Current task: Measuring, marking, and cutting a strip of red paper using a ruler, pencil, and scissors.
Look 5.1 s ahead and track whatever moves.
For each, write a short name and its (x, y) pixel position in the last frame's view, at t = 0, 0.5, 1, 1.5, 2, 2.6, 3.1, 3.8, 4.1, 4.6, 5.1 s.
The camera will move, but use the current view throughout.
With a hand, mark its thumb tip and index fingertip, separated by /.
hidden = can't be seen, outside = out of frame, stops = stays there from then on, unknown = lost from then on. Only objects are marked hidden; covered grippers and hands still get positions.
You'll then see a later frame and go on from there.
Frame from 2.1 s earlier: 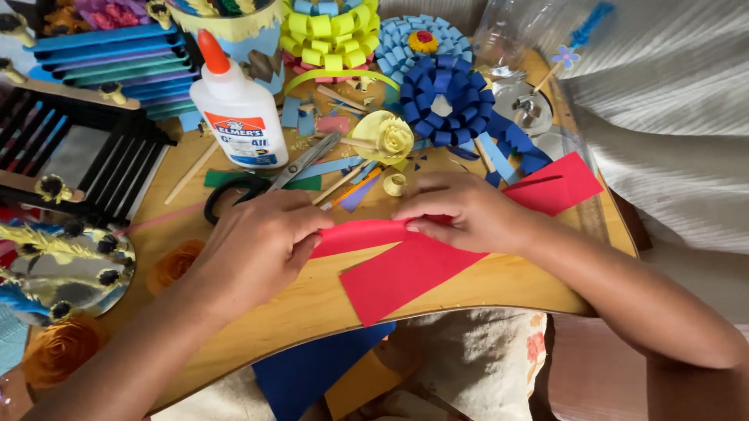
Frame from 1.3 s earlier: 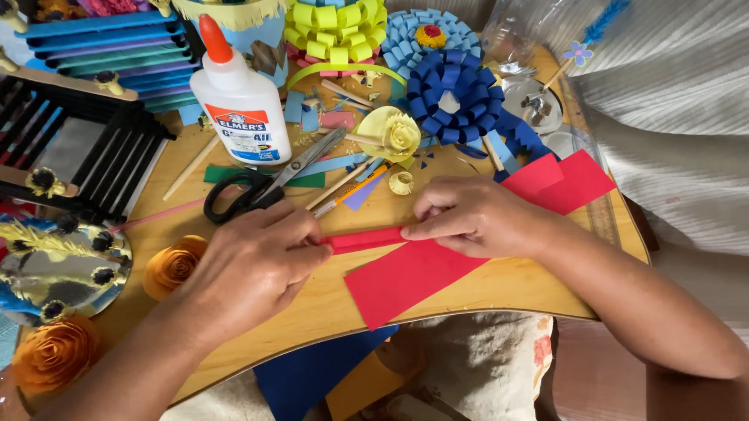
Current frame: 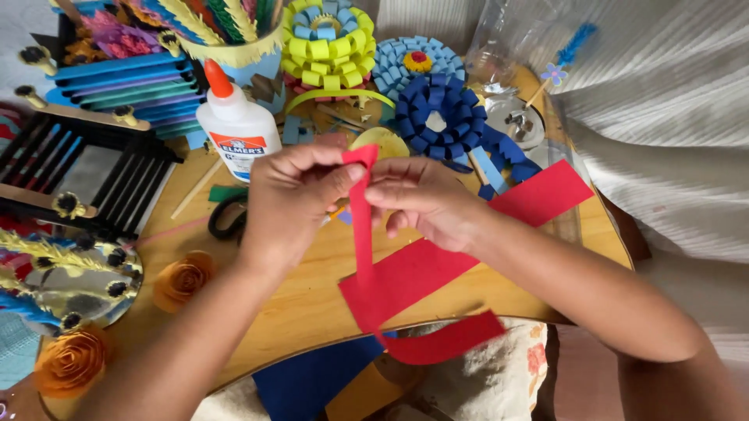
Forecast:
long narrow red paper strip: (367, 287) (336, 228) (332, 206) stops
left hand: (360, 173)/(355, 154) (394, 215)/(375, 157) (374, 210)/(376, 179) (374, 208)/(377, 189) (375, 206)/(373, 197) (374, 206)/(372, 204) (371, 207)/(371, 205) (372, 200)/(373, 202) (369, 202)/(371, 205) (368, 203)/(367, 216) (368, 204)/(367, 215)
right hand: (368, 200)/(357, 187) (390, 185)/(384, 163) (393, 195)/(382, 155) (393, 195)/(388, 173) (391, 197)/(388, 176) (393, 196)/(386, 175) (401, 186)/(391, 174) (392, 196)/(384, 179) (400, 183)/(387, 174) (399, 182)/(391, 178) (397, 184)/(391, 180)

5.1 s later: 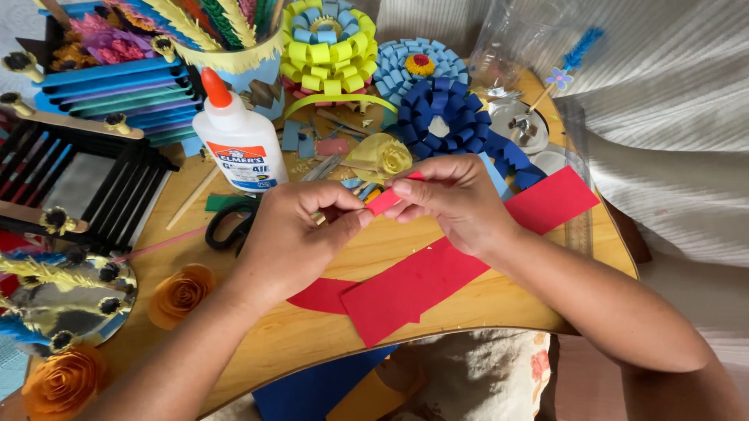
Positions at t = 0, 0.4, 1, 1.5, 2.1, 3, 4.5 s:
long narrow red paper strip: (335, 218) (334, 219) (330, 216) (325, 205) (324, 211) (370, 199) (370, 210)
left hand: (371, 212)/(369, 223) (370, 211)/(368, 226) (369, 206)/(371, 217) (361, 203)/(366, 176) (361, 202)/(363, 205) (362, 200)/(363, 186) (391, 213)/(381, 210)
right hand: (401, 191)/(393, 186) (397, 188)/(393, 170) (399, 195)/(378, 193) (415, 167)/(420, 154) (415, 171)/(424, 163) (436, 148)/(446, 137) (426, 171)/(430, 161)

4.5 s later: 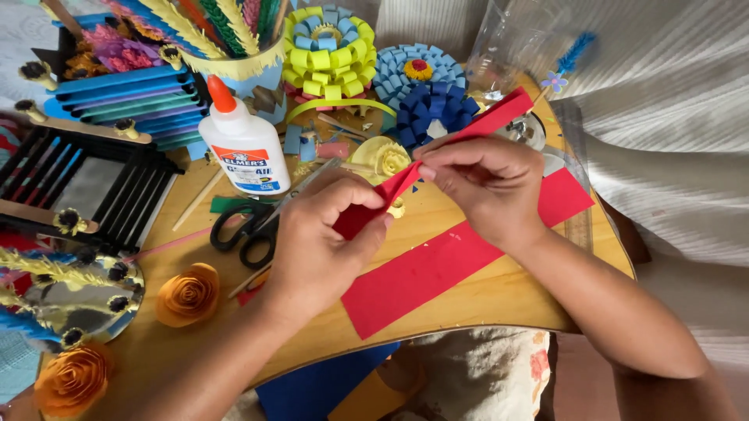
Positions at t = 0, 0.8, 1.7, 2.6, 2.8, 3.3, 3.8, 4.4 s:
long narrow red paper strip: (369, 208) (402, 164) (366, 214) (385, 200) stops
left hand: (389, 211)/(379, 208) (354, 215)/(347, 226) (389, 217)/(394, 205) (385, 212)/(391, 211) (383, 212)/(387, 213) (383, 210)/(388, 205) (382, 216)/(382, 193) (381, 217)/(380, 204)
right hand: (423, 171)/(427, 161) (520, 69)/(532, 57) (404, 199)/(410, 173) (398, 197)/(407, 170) (396, 195)/(407, 170) (392, 208)/(386, 193) (399, 188)/(407, 168) (404, 186)/(410, 166)

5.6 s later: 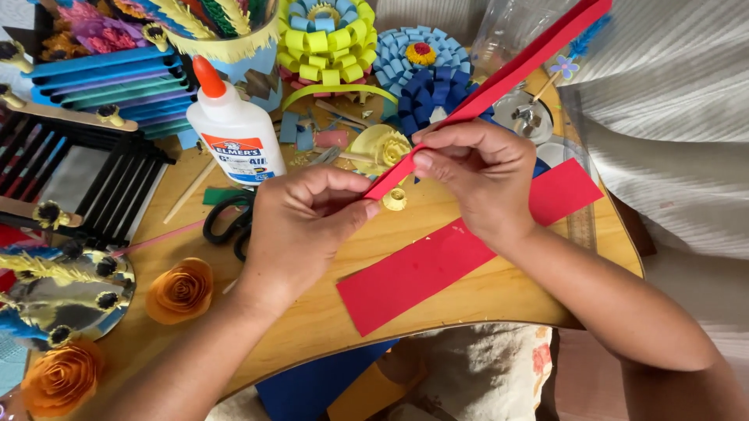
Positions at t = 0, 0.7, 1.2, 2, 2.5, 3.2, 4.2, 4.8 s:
long narrow red paper strip: (427, 140) (440, 133) (452, 126) (472, 115) (472, 113) (502, 108) (491, 110) (527, 106)
left hand: (380, 207)/(375, 186) (382, 208)/(380, 193) (380, 205)/(378, 189) (376, 203)/(371, 181) (375, 203)/(371, 184) (365, 197)/(362, 177) (363, 196)/(364, 184) (358, 195)/(365, 185)
right hand: (417, 161)/(425, 141) (420, 159)/(431, 142) (404, 170)/(411, 152) (426, 157)/(433, 137) (425, 157)/(432, 137) (415, 162)/(425, 147) (404, 179)/(413, 158) (406, 173)/(416, 158)

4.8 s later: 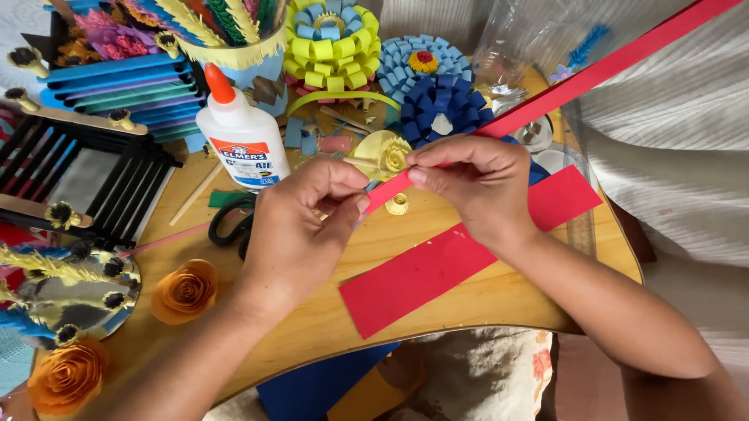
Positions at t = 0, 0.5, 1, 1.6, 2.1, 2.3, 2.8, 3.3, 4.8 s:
long narrow red paper strip: (527, 113) (544, 105) (532, 109) (506, 114) (545, 80) (488, 124) (454, 145) (387, 245) (502, 120)
left hand: (362, 199)/(368, 189) (391, 210)/(380, 181) (387, 212)/(375, 234) (389, 223)/(376, 250) (350, 218)/(346, 233) (379, 216)/(319, 239) (385, 241)/(361, 270) (399, 244)/(373, 274) (367, 226)/(367, 234)
right hand: (409, 178)/(419, 163) (401, 191)/(404, 180) (396, 197)/(401, 180) (392, 206)/(396, 193) (470, 117)/(480, 102) (398, 196)/(405, 189) (457, 137)/(461, 123) (418, 176)/(420, 167) (578, 48)/(571, 76)

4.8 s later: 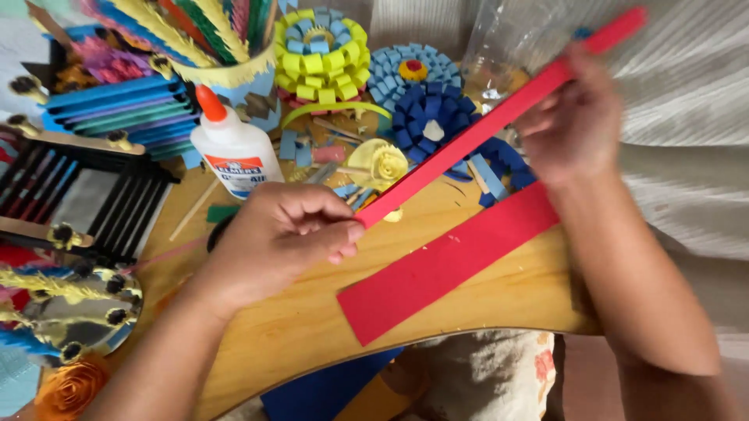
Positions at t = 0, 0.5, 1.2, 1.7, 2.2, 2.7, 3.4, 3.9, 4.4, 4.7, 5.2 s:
long narrow red paper strip: (491, 123) (557, 169) (588, 177) (604, 166) (622, 179) (639, 182) (626, 184) (617, 180) (612, 179) stops
black-handled scissors: hidden hidden (285, 200) (290, 198) (373, 183) (389, 198) (379, 195) stops
left hand: (361, 232)/(361, 239) (363, 236)/(365, 237) (243, 244)/(257, 227) (264, 240)/(269, 209) (386, 245)/(377, 187) (389, 261)/(392, 191) (374, 259)/(378, 187) (370, 257)/(378, 185) (367, 260)/(377, 185) (367, 259)/(375, 185) (361, 256)/(380, 187)
right hand: (566, 49)/(560, 77) (388, 235)/(373, 212) (398, 183)/(391, 174) (409, 168)/(401, 156) (439, 154)/(438, 134) (432, 145)/(424, 131) (412, 157)/(414, 138) (415, 158)/(418, 141) stops

